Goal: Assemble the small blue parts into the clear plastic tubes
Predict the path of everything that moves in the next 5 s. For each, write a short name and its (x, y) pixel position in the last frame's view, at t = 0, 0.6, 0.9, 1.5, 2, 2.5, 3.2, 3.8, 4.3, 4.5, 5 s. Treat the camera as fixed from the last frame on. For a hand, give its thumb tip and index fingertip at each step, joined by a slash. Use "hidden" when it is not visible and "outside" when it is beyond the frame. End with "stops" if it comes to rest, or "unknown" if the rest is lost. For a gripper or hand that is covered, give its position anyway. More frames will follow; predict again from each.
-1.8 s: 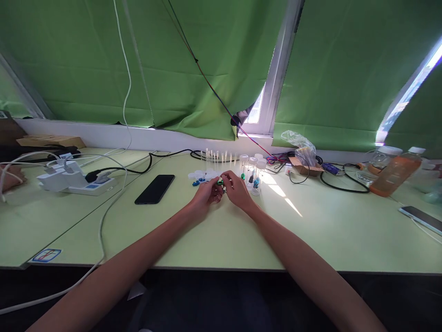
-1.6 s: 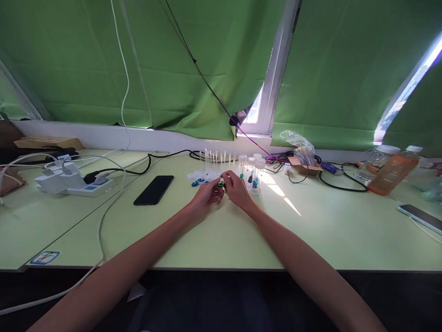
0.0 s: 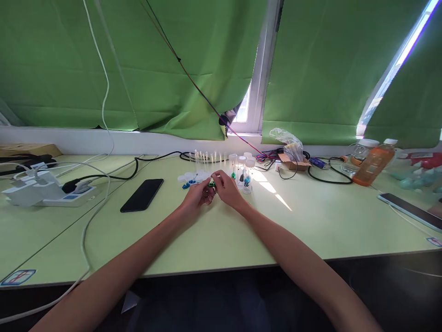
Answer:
left hand: (212, 177)/(212, 189) (211, 177)/(211, 189) (214, 178)/(213, 190) (215, 178)/(216, 190) (215, 178)/(215, 189) (214, 177)/(215, 188) (216, 181)/(212, 183) (217, 191)/(213, 194) (216, 195)/(214, 198) stops
right hand: (214, 176)/(211, 180) (214, 176)/(212, 179) (217, 175)/(212, 177) (218, 176)/(214, 175) (216, 175)/(214, 176) (217, 175)/(214, 177) (217, 176)/(215, 178) (220, 182)/(217, 184) (221, 181)/(217, 183) (219, 176)/(217, 182) (212, 178)/(212, 182)

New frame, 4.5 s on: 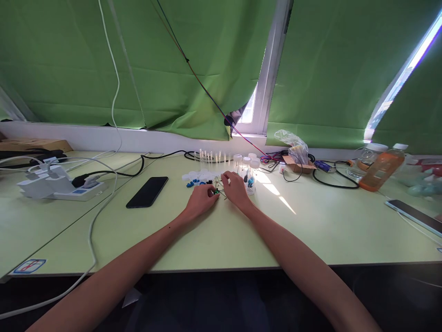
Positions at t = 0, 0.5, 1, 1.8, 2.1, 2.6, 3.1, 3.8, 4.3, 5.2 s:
green part with thin metal stem: (215, 192) (218, 192) (217, 194) (216, 193) (216, 192) (216, 193) (217, 192) (220, 188) (224, 178) (217, 182)
clear plastic tube: hidden hidden hidden (195, 169) (197, 169) (197, 170) (195, 167) (202, 180) (204, 183) (211, 187)
left hand: (220, 195)/(218, 196) (221, 195)/(218, 196) (214, 191)/(215, 185) (197, 169)/(194, 159) (201, 171)/(197, 163) (201, 169)/(195, 167) (202, 163)/(199, 163) (205, 182)/(208, 175) (204, 184)/(209, 177) (215, 189)/(218, 178)
right hand: (223, 176)/(221, 181) (216, 178)/(216, 181) (220, 178)/(220, 184) (217, 180)/(216, 184) (217, 180)/(217, 182) (216, 180)/(217, 183) (215, 180)/(218, 184) (223, 173)/(225, 179) (235, 167)/(236, 172) (229, 167)/(231, 173)

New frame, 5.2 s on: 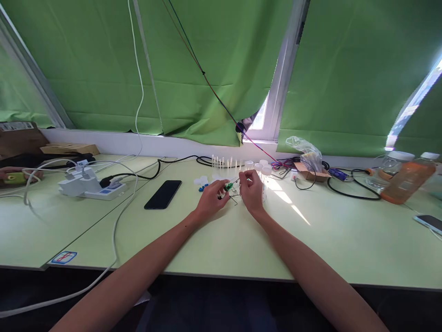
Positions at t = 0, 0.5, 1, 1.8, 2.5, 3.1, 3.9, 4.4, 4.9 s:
green part with thin metal stem: (229, 186) (231, 187) (231, 188) (229, 189) (224, 192) (221, 193) (219, 193) (218, 195) (218, 188)
right hand: (241, 173)/(243, 178) (244, 171)/(244, 178) (245, 171)/(244, 178) (241, 172)/(242, 179) (240, 175)/(237, 184) (237, 176)/(235, 185) (230, 181)/(230, 181) (229, 182)/(231, 186) (236, 181)/(234, 183)

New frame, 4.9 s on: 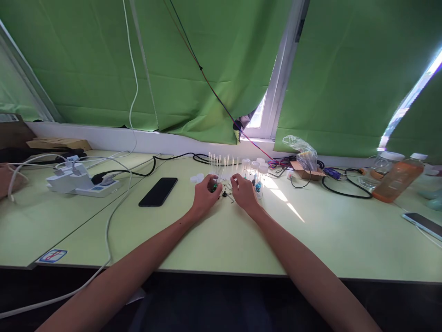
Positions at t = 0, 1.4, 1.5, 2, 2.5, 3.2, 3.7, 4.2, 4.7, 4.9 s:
green part with thin metal stem: (214, 186) (224, 191) (224, 190) (224, 192) (220, 191) (215, 190) stops
clear plastic tube: (215, 184) (223, 188) (223, 188) (223, 191) (221, 189) stops
left hand: (222, 185)/(220, 180) (231, 192)/(228, 182) (231, 190)/(227, 182) (224, 182)/(224, 179) (229, 188)/(226, 182) stops
right hand: (233, 179)/(230, 181) (228, 178)/(225, 180) (232, 176)/(228, 180) (233, 195)/(233, 195) (235, 197)/(234, 197) (236, 196)/(233, 197) (235, 184)/(232, 183) (235, 175)/(230, 178) (240, 172)/(234, 174) (242, 171)/(237, 173)

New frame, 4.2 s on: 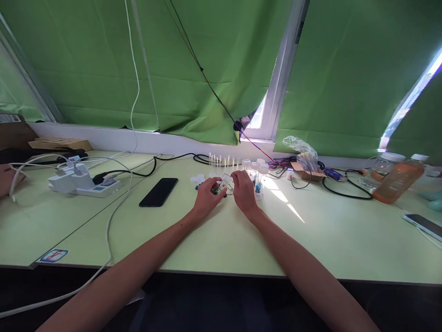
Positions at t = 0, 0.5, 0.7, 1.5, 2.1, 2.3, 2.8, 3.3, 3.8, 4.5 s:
green part with thin metal stem: (215, 190) (216, 191) (216, 191) (218, 194) (217, 192) hidden hidden hidden hidden (230, 191)
clear plastic tube: (219, 186) (219, 187) (219, 187) (222, 191) (221, 189) (221, 189) (227, 188) (233, 191) (232, 191) (229, 188)
left hand: (225, 188)/(223, 182) (226, 188)/(224, 182) (226, 189)/(224, 182) (230, 194)/(230, 186) (229, 189)/(227, 183) (229, 189)/(225, 180) (226, 193)/(226, 180) (215, 181)/(218, 178) (194, 185)/(200, 179) (199, 175)/(200, 174)
right hand: (235, 175)/(230, 179) (240, 173)/(235, 175) (242, 172)/(237, 173) (236, 173)/(235, 176) (231, 177)/(230, 174) (225, 180)/(232, 170) (223, 182)/(225, 179) (231, 177)/(235, 175) (229, 180)/(233, 177) (221, 187)/(223, 185)

